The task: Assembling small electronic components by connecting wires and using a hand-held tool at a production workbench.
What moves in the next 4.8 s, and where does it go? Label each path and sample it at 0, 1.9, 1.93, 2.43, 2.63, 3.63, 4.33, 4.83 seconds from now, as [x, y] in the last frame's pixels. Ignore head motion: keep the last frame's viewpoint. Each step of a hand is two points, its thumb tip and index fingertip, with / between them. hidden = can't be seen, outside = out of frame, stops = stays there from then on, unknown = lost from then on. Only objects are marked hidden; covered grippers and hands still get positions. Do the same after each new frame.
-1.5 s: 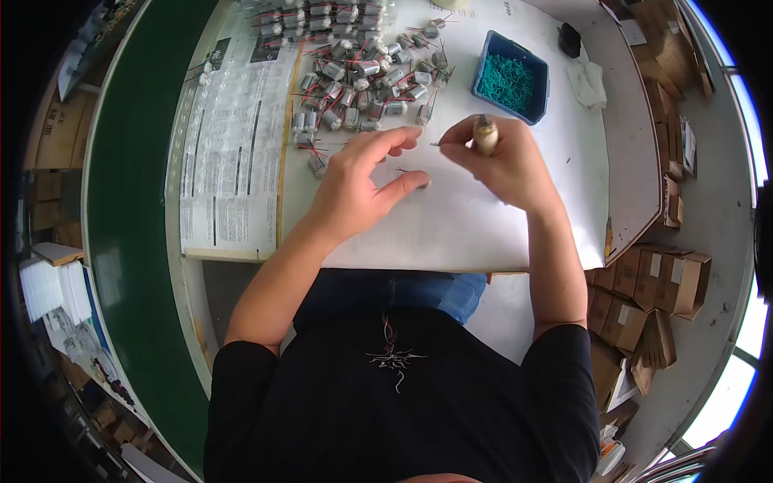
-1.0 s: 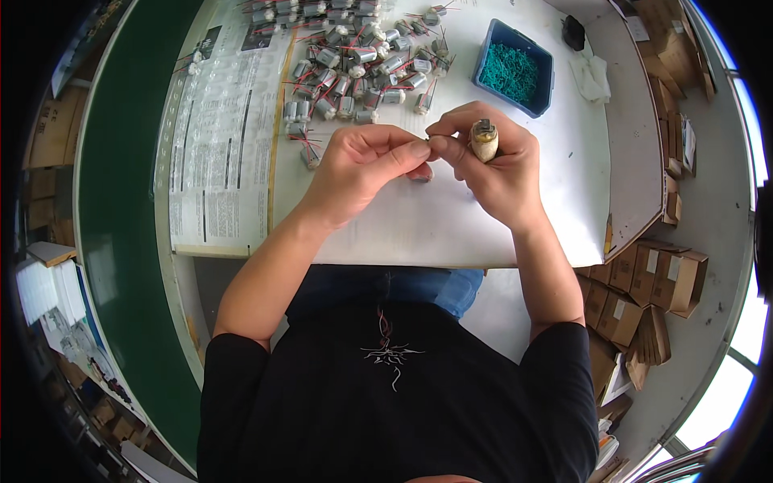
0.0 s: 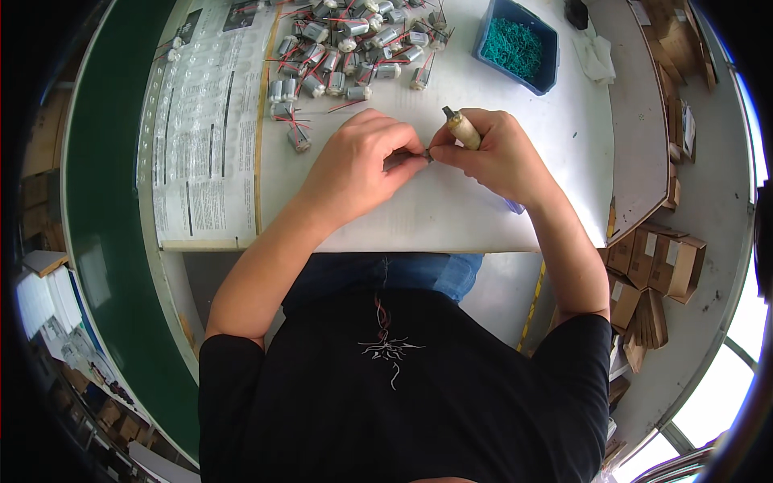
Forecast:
tape-wrapped screwdriver tool with purple handle: [473, 142] [491, 155] [489, 154] [484, 135] [480, 133] [461, 134] stops
tiny green electronic component: [428, 155] [427, 141] [427, 140] [421, 130] [422, 133] [427, 156] [428, 156] hidden
left hand: [414, 163]/[413, 150] [420, 153]/[425, 134] [421, 151]/[425, 131] [410, 139]/[404, 109] [416, 146]/[409, 107] [417, 165]/[414, 115] [416, 163]/[414, 121] [424, 159]/[421, 129]
right hand: [436, 153]/[440, 147] [442, 152]/[453, 142] [441, 152]/[450, 140] [426, 141]/[428, 128] [430, 137]/[432, 131] [439, 152]/[439, 147] [433, 149]/[435, 137] [439, 145]/[441, 137]

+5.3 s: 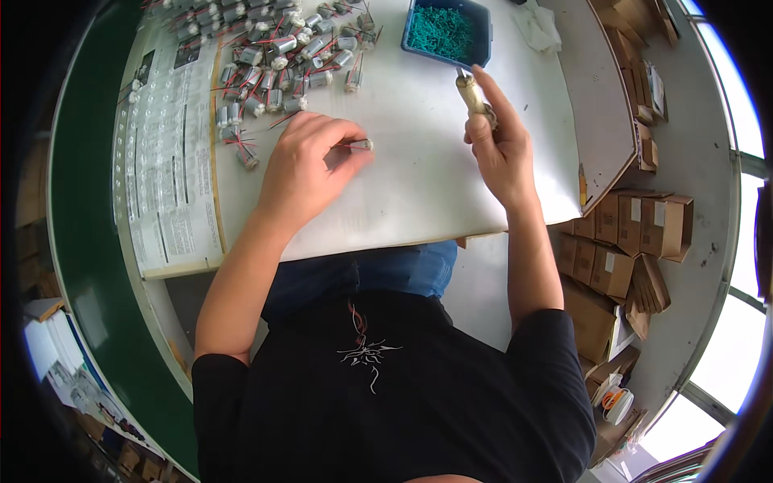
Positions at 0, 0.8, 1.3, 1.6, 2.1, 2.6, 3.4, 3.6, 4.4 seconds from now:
tape-wrapped screwdriver tool with purple handle: [482, 117] [445, 118] [412, 152] [397, 170] [374, 128] [388, 130] [403, 186] [427, 153] [419, 130]
left hand: [362, 163]/[357, 142] [306, 154]/[303, 142] [345, 114]/[358, 102] [388, 118]/[402, 115] [333, 12]/[360, 39] [357, 21]/[382, 43] [402, 148]/[400, 144] [352, 127]/[362, 111] [363, 141]/[371, 135]
right hand: [455, 117]/[459, 98] [400, 127]/[395, 131] [370, 162]/[360, 167] [356, 190]/[352, 196] [402, 212]/[375, 199] [373, 217]/[359, 194] [359, 206]/[364, 149] [391, 156]/[387, 119] [369, 139]/[375, 132]

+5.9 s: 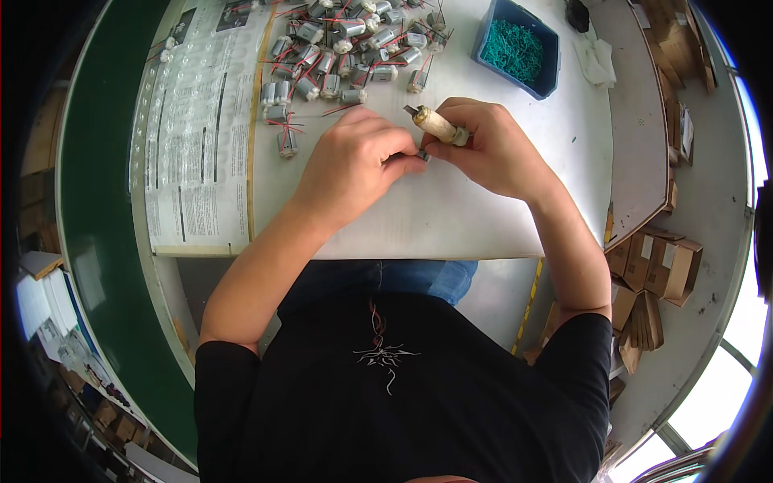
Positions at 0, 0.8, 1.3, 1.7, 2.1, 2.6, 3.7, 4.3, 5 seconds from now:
tape-wrapped screwdriver tool with purple handle: [457, 136] [453, 148] [446, 139] [439, 135] [451, 129] [487, 164] [484, 172] [490, 166] [484, 168]
left hand: [414, 167]/[406, 152] [414, 166]/[411, 151] [414, 165]/[408, 152] [414, 163]/[409, 147] [413, 157]/[421, 138] [412, 163]/[420, 143] [410, 162]/[421, 143] [414, 165]/[419, 143] [413, 163]/[414, 146]
right hand: [429, 150]/[430, 135] [435, 155]/[435, 144] [432, 149]/[433, 137] [430, 145]/[436, 132] [428, 144]/[446, 138] [429, 159]/[471, 164] stops

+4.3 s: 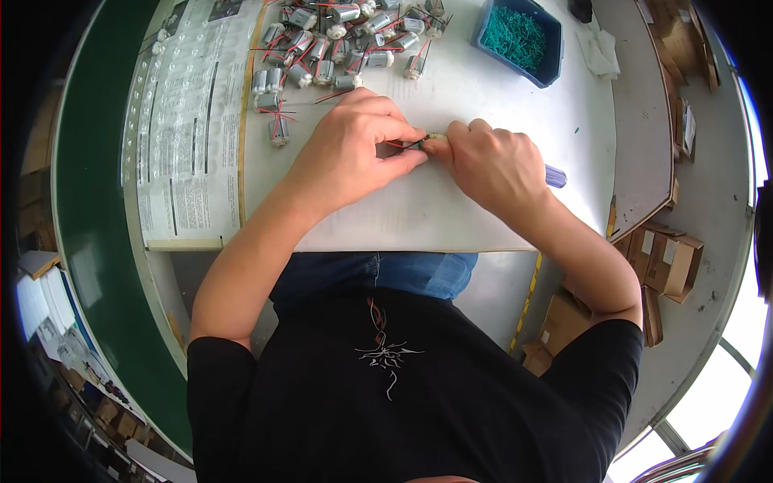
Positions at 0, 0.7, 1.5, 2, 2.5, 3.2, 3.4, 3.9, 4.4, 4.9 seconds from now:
tape-wrapped screwdriver tool with purple handle: [489, 157] [483, 159] [466, 165] [495, 148] [496, 153] [498, 152] [499, 153] [498, 151] [500, 152] [552, 76]
small gray motor with wires: [411, 146] [406, 146] [400, 147] [145, 77] [147, 65] [152, 52] [163, 47] [157, 59] [160, 72] [142, 76]
small gray motor with wires: [279, 132] [279, 132] [279, 132] [279, 132] [279, 132] [279, 132] [279, 132] [279, 132] [279, 132] [293, 142]
left hand: [411, 156]/[415, 133] [409, 153]/[411, 135] [398, 161]/[403, 137] [144, 81]/[143, 67] [148, 47]/[148, 35] [151, 51]/[153, 46] [156, 44]/[151, 47] [159, 50]/[147, 50] [150, 70]/[141, 62] [265, 160]/[273, 138]
right hand: [426, 144]/[472, 157] [423, 149]/[467, 158] [452, 123]/[467, 180] [467, 133]/[486, 142] [462, 136]/[486, 144] [462, 136]/[487, 145] [462, 137]/[486, 146] [460, 135]/[484, 142] [465, 135]/[487, 143] [522, 62]/[531, 55]

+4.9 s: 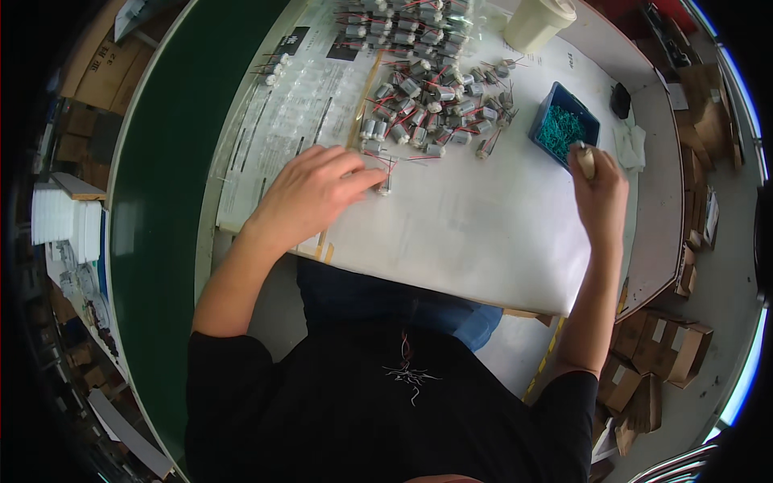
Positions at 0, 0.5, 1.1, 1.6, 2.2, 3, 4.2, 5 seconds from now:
tape-wrapped screwdriver tool with purple handle: [589, 169] [579, 130] [602, 186] [603, 194] [549, 223] [492, 203] [483, 197] [518, 236]
small gray motor with wires: [382, 184] [409, 210] [441, 210] [441, 210] [443, 211] [445, 212] [440, 211] [448, 215]
tiny green electronic component: hidden hidden [577, 152] [584, 157] [510, 204] [459, 214] hidden hidden
left hand: [356, 191]/[369, 175] [398, 220]/[400, 203] [270, 70]/[272, 64] [269, 81]/[271, 72] [500, 210]/[504, 197] [444, 223]/[451, 187] [449, 221]/[450, 204] [447, 220]/[455, 204]
right hand: [568, 156]/[576, 150] [570, 129]/[571, 125] [582, 156]/[579, 151] [589, 164]/[586, 156] [510, 211]/[514, 209] [466, 211]/[469, 200] [459, 210]/[473, 204] [471, 226]/[498, 232]

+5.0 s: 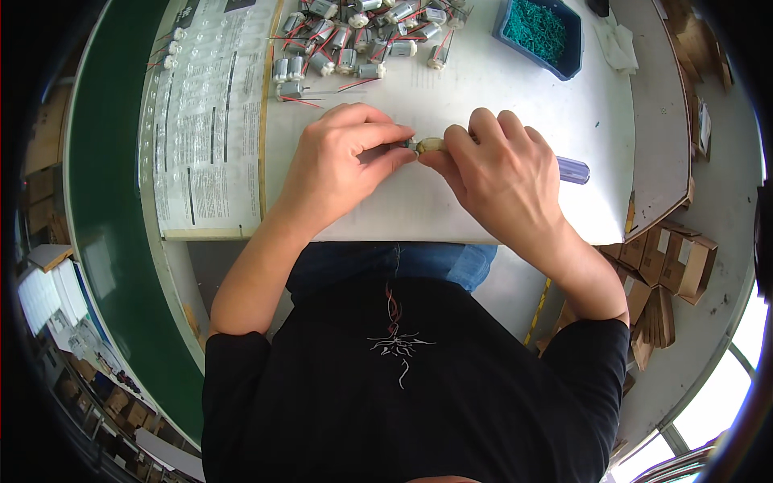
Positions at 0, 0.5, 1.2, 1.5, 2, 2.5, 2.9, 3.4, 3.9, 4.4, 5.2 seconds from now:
tape-wrapped screwdriver tool with purple handle: [495, 157] [490, 154] [481, 150] [479, 156] [484, 145] [489, 152] [560, 42] [548, 24] [539, 27] [570, 60] [488, 131]
small gray motor with wires: [402, 146] [402, 145] [403, 143] [403, 146] [352, 144] [164, 75] [158, 77] stops
small gray motor with wires: [289, 89] [289, 89] [289, 89] [289, 89] [289, 89] [289, 89] [315, 113] [351, 146] [407, 151] [421, 158] [417, 155]
left hand: [401, 152]/[406, 131] [400, 155]/[406, 131] [408, 154]/[407, 133] [409, 156]/[409, 133] [342, 146]/[336, 120] [166, 83]/[160, 74] [301, 100]/[304, 81] [354, 160]/[358, 124] [405, 169]/[391, 151] [422, 161]/[419, 145] [427, 152]/[420, 130]
right hand: [433, 154]/[469, 155] [435, 148]/[469, 149] [428, 145]/[461, 149] [425, 152]/[462, 155] [452, 131]/[470, 146] [447, 132]/[467, 144] [529, 38]/[543, 32] [532, 23]/[538, 19] [521, 25]/[527, 18] [526, 52]/[530, 45] [450, 148]/[451, 131]

